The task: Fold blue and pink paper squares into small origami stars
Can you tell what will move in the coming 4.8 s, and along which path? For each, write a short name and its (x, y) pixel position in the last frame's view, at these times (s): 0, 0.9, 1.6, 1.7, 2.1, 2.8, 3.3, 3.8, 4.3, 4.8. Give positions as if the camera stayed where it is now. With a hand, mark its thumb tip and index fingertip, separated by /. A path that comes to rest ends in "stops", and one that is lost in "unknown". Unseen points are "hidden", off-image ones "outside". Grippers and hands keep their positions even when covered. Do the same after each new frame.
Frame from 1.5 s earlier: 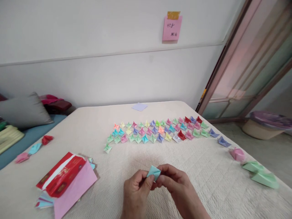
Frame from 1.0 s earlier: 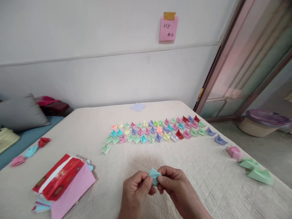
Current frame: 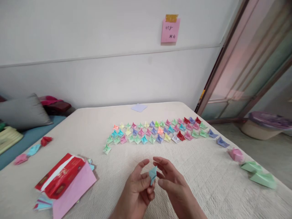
light blue origami paper: (153, 175) (152, 180) (155, 179) (154, 179) (153, 185) (152, 179) (156, 179) (158, 181) (156, 177) (152, 176)
left hand: (153, 175)/(151, 162) (153, 179)/(152, 182) (154, 177)/(156, 177) (154, 177)/(155, 177) (150, 181)/(151, 184) (153, 179)/(149, 171) (156, 182)/(156, 177) (155, 181)/(159, 185) (156, 178)/(158, 183) (155, 177)/(152, 186)
right hand: (158, 179)/(156, 163) (154, 183)/(155, 184) (155, 177)/(158, 177) (155, 177)/(157, 177) (154, 182)/(157, 187) (157, 182)/(159, 187) (157, 180)/(158, 182) (156, 180)/(159, 187) (156, 178)/(159, 183) (155, 174)/(158, 180)

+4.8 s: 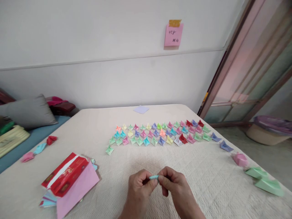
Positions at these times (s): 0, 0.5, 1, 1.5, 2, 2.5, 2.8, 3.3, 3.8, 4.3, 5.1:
light blue origami paper: (154, 178) (154, 179) (152, 175) (150, 174) (153, 175) (154, 176) (155, 175) (156, 174) (154, 174) (152, 173) (152, 171)
left hand: (157, 178)/(155, 187) (153, 168)/(155, 183) (151, 171)/(154, 173) (149, 169)/(152, 174) (152, 168)/(153, 168) (154, 176)/(154, 170) (150, 177)/(153, 167) (147, 167)/(153, 171) (150, 174)/(154, 172) (150, 174)/(154, 172) (149, 173)/(151, 169)
right hand: (157, 175)/(160, 182) (156, 173)/(160, 181) (155, 166)/(159, 181) (161, 177)/(157, 175) (158, 174)/(156, 182) (160, 173)/(162, 181) (164, 170)/(165, 174) (165, 170)/(166, 173) (162, 170)/(161, 175) (160, 175)/(158, 181) (162, 174)/(157, 173)

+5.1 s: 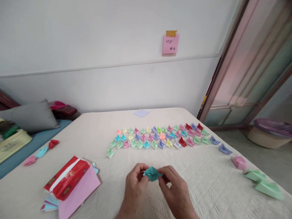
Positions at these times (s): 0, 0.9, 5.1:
light blue origami paper: (152, 174) (150, 172) (116, 155)
pink paper square: (78, 192) (78, 192) (115, 180)
left hand: (149, 175)/(150, 171) (147, 178)/(146, 163) (135, 168)/(139, 171)
right hand: (162, 176)/(156, 175) (158, 179)/(154, 186) (141, 173)/(148, 179)

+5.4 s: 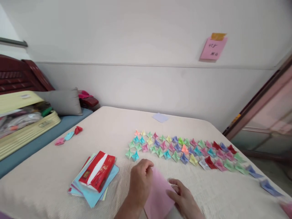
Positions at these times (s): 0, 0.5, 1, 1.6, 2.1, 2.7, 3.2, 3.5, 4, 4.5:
pink paper square: (159, 195) (175, 192) (183, 185) (181, 189) (181, 195) (179, 191) (181, 188) (186, 192) (192, 208) (187, 183)
left hand: (148, 168)/(155, 169) (149, 161)/(149, 158) (165, 172)/(173, 171) (167, 175)/(171, 173) (169, 177)/(170, 174) (168, 175)/(155, 159) (176, 193)/(173, 174) (168, 187)/(176, 190) (182, 197)/(181, 197) (167, 176)/(160, 166)
right hand: (168, 190)/(168, 184) (193, 192)/(187, 181) (203, 189)/(197, 180) (195, 194)/(192, 180) (195, 198)/(190, 182) (193, 191)/(189, 186) (196, 188)/(193, 190) (197, 188)/(200, 196) (202, 188)/(205, 197) (202, 191)/(200, 192)

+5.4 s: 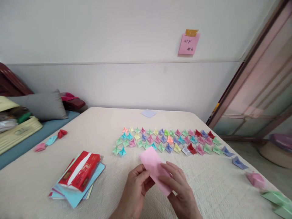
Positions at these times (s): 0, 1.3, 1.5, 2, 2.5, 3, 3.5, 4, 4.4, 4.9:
pink paper square: (156, 171) (160, 171) (162, 173) (162, 171) (158, 167) (165, 176) (161, 170) (161, 171) (160, 171) (162, 173)
left hand: (152, 171)/(155, 167) (162, 179)/(165, 169) (160, 179)/(163, 171) (155, 172)/(157, 175) (152, 167)/(158, 174) (157, 181)/(161, 176) (160, 178)/(161, 171) (160, 177)/(148, 157) (164, 179)/(162, 172) (162, 178)/(166, 177)
right hand: (166, 182)/(159, 179) (165, 175)/(166, 169) (164, 177)/(166, 179) (161, 179)/(160, 180) (162, 176)/(159, 171) (169, 185)/(170, 179) (167, 177)/(168, 180) (167, 176)/(170, 166) (166, 177)/(165, 173) (171, 180)/(174, 173)

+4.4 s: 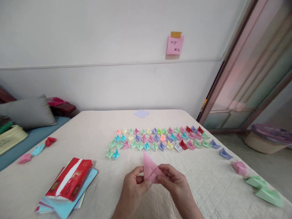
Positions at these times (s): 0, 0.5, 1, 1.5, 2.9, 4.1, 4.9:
pink paper square: (151, 170) (153, 172) (153, 173) (151, 172) (154, 172) (155, 179) (150, 176)
left hand: (155, 178)/(154, 171) (153, 177)/(157, 175) (153, 177)/(155, 172) (152, 177)/(154, 170) (154, 178)/(159, 178) (150, 175)/(150, 173) (144, 175)/(138, 158)
right hand: (157, 175)/(156, 172) (162, 178)/(163, 171) (164, 177)/(163, 178) (165, 182)/(159, 178) (160, 177)/(158, 182) (164, 176)/(167, 185) (158, 173)/(160, 176)

